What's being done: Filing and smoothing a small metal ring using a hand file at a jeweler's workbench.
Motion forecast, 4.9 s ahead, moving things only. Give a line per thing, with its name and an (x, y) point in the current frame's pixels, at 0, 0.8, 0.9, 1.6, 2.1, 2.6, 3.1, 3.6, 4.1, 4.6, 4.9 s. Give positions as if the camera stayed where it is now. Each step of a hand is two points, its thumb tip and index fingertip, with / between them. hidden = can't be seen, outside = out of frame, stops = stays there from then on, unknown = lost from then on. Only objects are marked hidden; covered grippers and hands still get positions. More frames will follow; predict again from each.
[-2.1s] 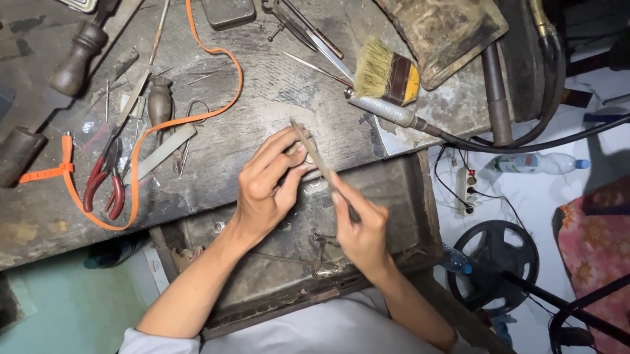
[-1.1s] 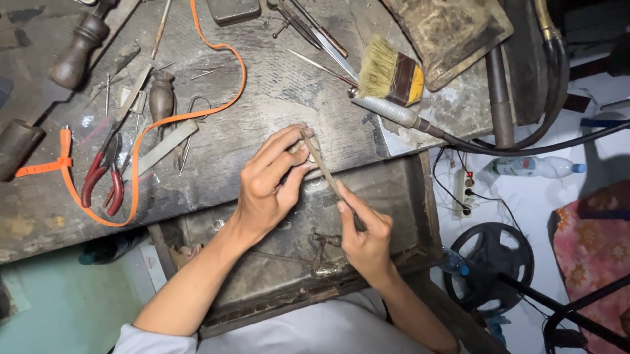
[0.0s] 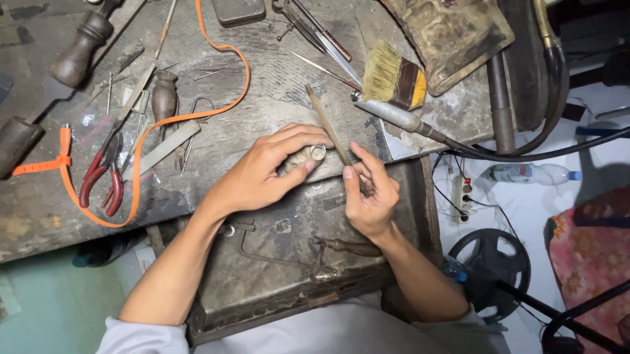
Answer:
slim metal hand file: (337, 144) (339, 146) (339, 153) (344, 171) (343, 169) (334, 157) (329, 147) (329, 148) (335, 162) (347, 174) (336, 161)
right hand: (353, 169)/(357, 148) (352, 169)/(346, 156) (354, 174)/(345, 162) (364, 190)/(351, 176) (361, 186)/(348, 174) (356, 178)/(344, 165) (351, 169)/(338, 156) (349, 171)/(338, 158) (355, 181)/(344, 168) (366, 190)/(354, 179) (358, 178)/(344, 169)

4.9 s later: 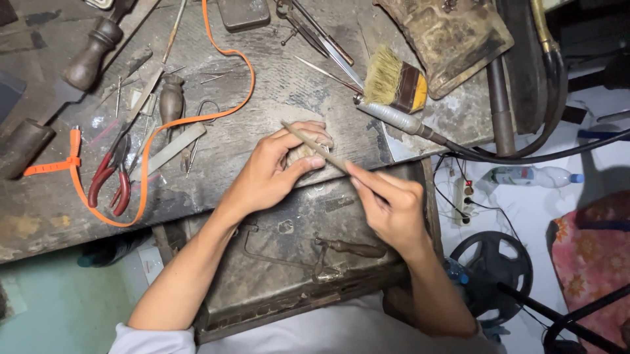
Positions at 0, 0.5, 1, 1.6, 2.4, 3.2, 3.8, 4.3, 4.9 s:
slim metal hand file: (337, 163) (349, 176) (337, 162) (350, 176) (351, 174) (337, 158) (348, 174) (335, 154) (333, 154)
right hand: (358, 180)/(345, 171) (369, 192)/(358, 182) (360, 179)/(347, 170) (368, 191)/(357, 182) (368, 189)/(357, 180) (357, 180)/(346, 169) (363, 191)/(353, 178) (351, 176)/(342, 163) (351, 179)/(343, 167)

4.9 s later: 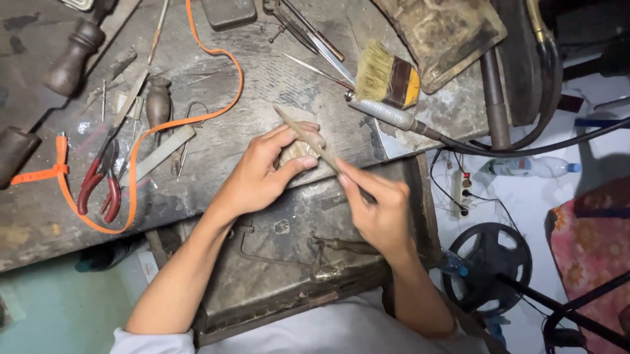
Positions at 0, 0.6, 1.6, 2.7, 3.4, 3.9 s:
slim metal hand file: (324, 154) (339, 173) (361, 143) (349, 152) (332, 154) (332, 159)
small silver ring: (314, 150) (316, 150) (311, 154) (299, 155) (295, 153) (286, 151)
left hand: (313, 160)/(317, 145) (313, 159)/(315, 147) (318, 164)/(319, 144) (311, 167)/(300, 146) (306, 163)/(295, 143) (297, 159)/(288, 142)
right hand: (345, 178)/(335, 167) (354, 194)/(346, 179) (368, 168)/(375, 148) (358, 168)/(361, 159) (357, 173)/(361, 167) (381, 92)/(416, 63)

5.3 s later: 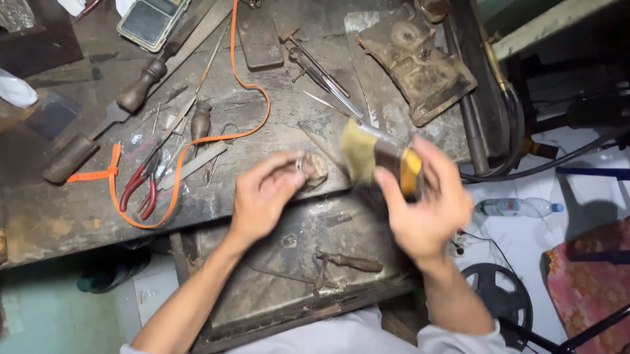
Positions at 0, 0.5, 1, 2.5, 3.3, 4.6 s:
small silver ring: (300, 164) hidden hidden (297, 202) (298, 189) (314, 153)
wide brush with yellow stub handle: (382, 158) (312, 232) (324, 229) (352, 200) (391, 116) (378, 98)
left hand: (303, 179)/(302, 156) (284, 235)/(293, 224) (299, 231)/(303, 227) (298, 208)/(300, 199) (301, 196)/(285, 191) (313, 156)/(307, 141)
right hand: (377, 170)/(419, 143) (315, 237)/(328, 225) (325, 238)/(335, 224) (346, 207)/(363, 210) (393, 126)/(399, 126) (313, 185)/(313, 172)

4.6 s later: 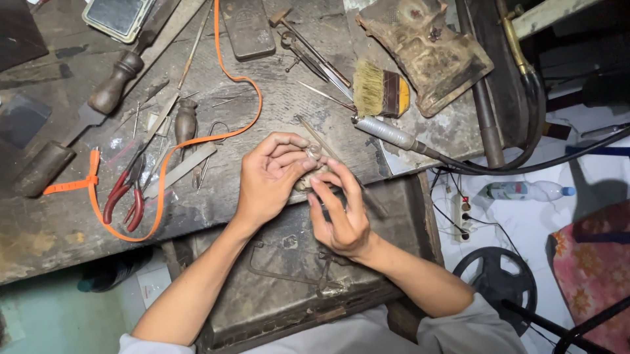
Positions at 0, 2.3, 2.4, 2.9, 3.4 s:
left hand: (312, 159)/(305, 141) (314, 165)/(300, 128) stops
right hand: (313, 193)/(312, 180) (379, 222)/(416, 225) (327, 196)/(355, 176) (320, 184)/(325, 188) (319, 184)/(324, 189)

